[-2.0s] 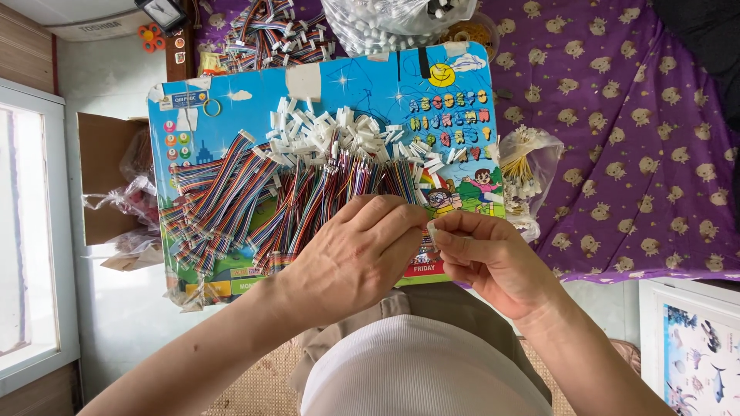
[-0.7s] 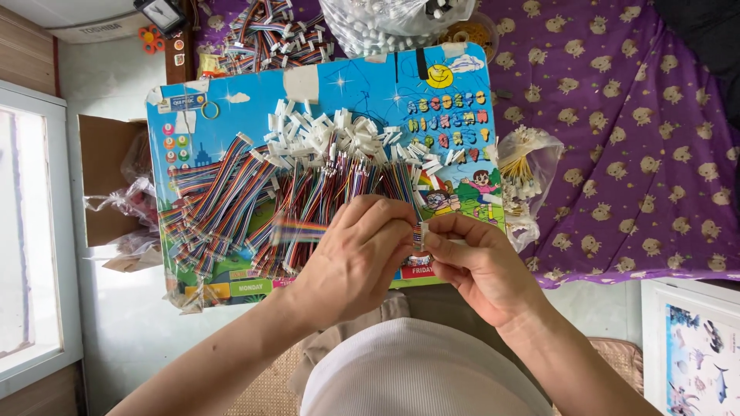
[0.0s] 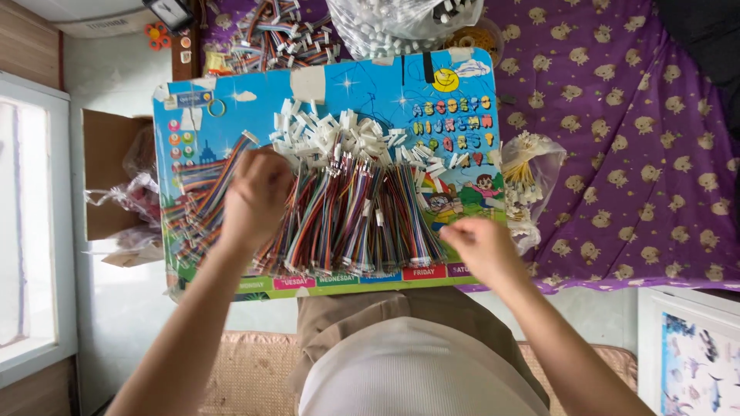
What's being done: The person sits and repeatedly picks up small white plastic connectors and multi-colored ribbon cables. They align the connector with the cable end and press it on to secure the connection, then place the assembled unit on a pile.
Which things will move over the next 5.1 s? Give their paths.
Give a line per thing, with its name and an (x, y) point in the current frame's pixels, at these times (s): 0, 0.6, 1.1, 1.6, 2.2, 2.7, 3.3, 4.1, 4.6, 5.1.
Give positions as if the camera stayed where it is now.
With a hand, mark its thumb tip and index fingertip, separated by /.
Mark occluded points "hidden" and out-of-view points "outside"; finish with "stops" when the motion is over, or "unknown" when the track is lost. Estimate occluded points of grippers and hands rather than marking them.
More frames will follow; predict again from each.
rainbow ribbon cable: (299, 218) (255, 195) stops
rainbow ribbon cable: hidden (414, 218) (406, 185) (398, 255) (403, 272) (406, 272) (394, 263) (388, 272) (387, 279) (370, 280)
small white plastic connector: (362, 202) (281, 158) stops
small white plastic connector: hidden hidden hidden hidden hidden hidden hidden (452, 226) (447, 242) (443, 258)
left hand: (285, 174)/(283, 172) (418, 236)/(421, 242) (434, 238)/(426, 254) (425, 206)/(429, 215) (453, 242)/(423, 266) (450, 242)/(446, 258) (442, 222)/(447, 235) (433, 253)/(440, 257) (436, 269)/(441, 270) (427, 280)/(430, 278)
right hand: (443, 231)/(445, 239) (438, 246)/(434, 251) (422, 256)/(429, 266) (455, 224)/(457, 255) (450, 196)/(440, 208) (452, 195)/(442, 217) (454, 189)/(436, 209) (452, 240)/(438, 212) (442, 262)/(429, 239) (452, 262)/(434, 245)

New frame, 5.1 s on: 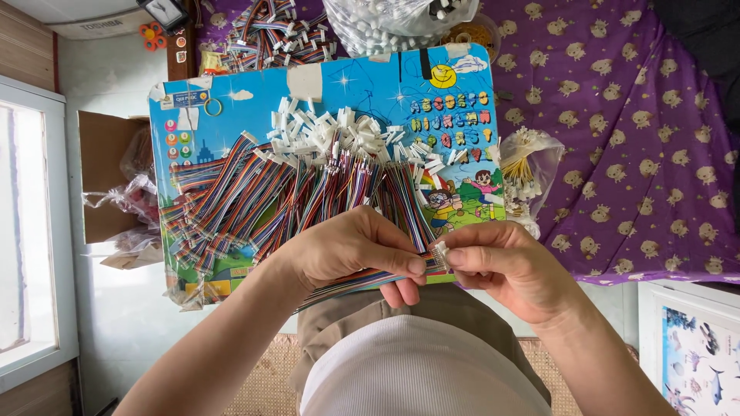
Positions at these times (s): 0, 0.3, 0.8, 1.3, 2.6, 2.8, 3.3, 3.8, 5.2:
rainbow ribbon cable: (370, 278) (368, 276) (366, 274) (364, 274) (359, 270) (361, 267) (367, 258) (369, 260) (328, 253)
small white plastic connector: (443, 255) (440, 255) (437, 256) (435, 257) (430, 255) (430, 252) (436, 239) (432, 245) (428, 240)
left hand: (427, 278)/(431, 276) (424, 277)/(425, 275) (420, 277)/(422, 275) (419, 278)/(420, 275) (417, 271)/(412, 285) (415, 267)/(413, 282) (417, 251)/(424, 272) (409, 242)/(413, 260) (411, 244)/(394, 258)
right hand: (452, 259)/(434, 242) (452, 261)/(433, 244) (442, 260)/(429, 247) (440, 261)/(429, 251) (431, 260)/(425, 250) (429, 257)/(425, 248) (434, 248)/(432, 237) stops

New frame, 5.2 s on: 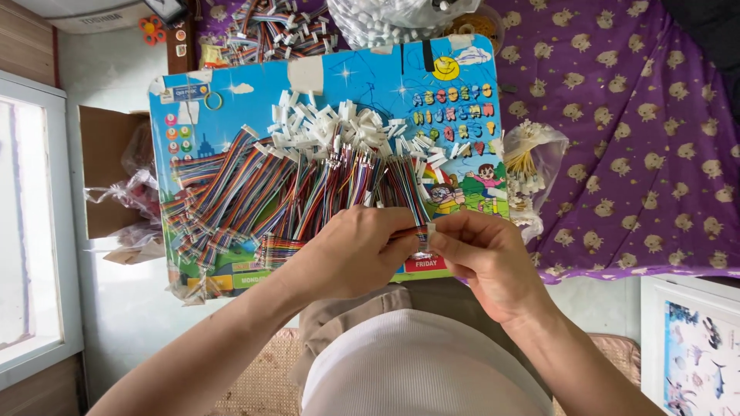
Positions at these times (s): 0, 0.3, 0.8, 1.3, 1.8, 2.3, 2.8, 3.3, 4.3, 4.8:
rainbow ribbon cable: (330, 248) (335, 249) (279, 205) stops
rainbow ribbon cable: hidden hidden (422, 212) (419, 186) (403, 205) (400, 259) (402, 269) (391, 255) (379, 262) (384, 283)
small white plastic connector: (430, 235) (423, 232) (312, 171) stops
small white plastic connector: hidden hidden hidden hidden hidden hidden hidden (451, 205) (456, 218) (450, 231)
left hand: (413, 239)/(395, 253) (409, 239)/(397, 254) (323, 177)/(319, 163) (435, 237)/(425, 257) (413, 184)/(425, 206) (448, 220)/(446, 235) (452, 224)/(449, 242) (431, 215)/(440, 217) (426, 226)/(430, 230) (433, 268)/(437, 269)
right hand: (432, 241)/(428, 231) (427, 239)/(421, 228) (422, 254)/(435, 251) (427, 254)/(419, 260) (420, 277)/(433, 287) (455, 202)/(436, 215) (445, 197)/(438, 207) (456, 224)/(441, 180) (471, 229)/(443, 198) (449, 267)/(432, 254)

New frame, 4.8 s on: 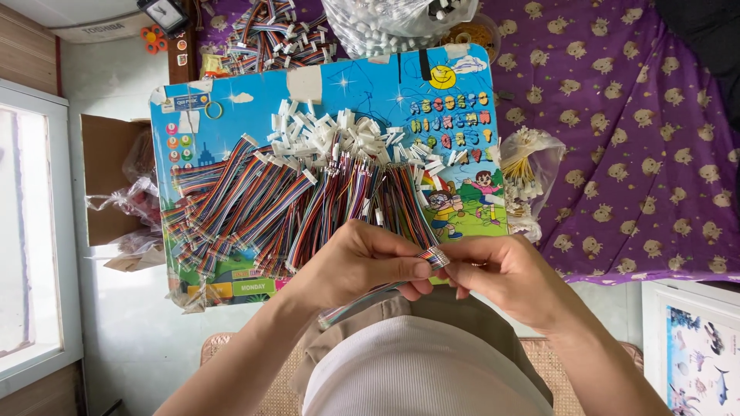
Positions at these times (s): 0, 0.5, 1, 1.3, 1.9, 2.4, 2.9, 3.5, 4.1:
rainbow ribbon cable: (382, 289) (384, 286) (364, 279) (364, 277) (362, 278) (360, 271) (357, 267) (343, 267) (318, 264)
small white plastic connector: (446, 237) (441, 250) (435, 262) (435, 262) (436, 263) (431, 254) (430, 248) (416, 258) (417, 248)
left hand: (430, 275)/(433, 275) (427, 287)/(431, 284) (419, 283)/(421, 278) (418, 282)/(418, 279) (422, 285)/(423, 281) (418, 271)/(416, 278) (420, 262)/(425, 276) (400, 267)/(398, 288) (402, 254)/(389, 267)
right hand: (446, 273)/(429, 259) (433, 264)/(422, 259) (445, 265)/(428, 249) (446, 271)/(429, 249) (445, 270)/(430, 253) (432, 265)/(427, 249) (428, 257)/(424, 248) (416, 270)/(410, 264) (418, 257)/(416, 245)

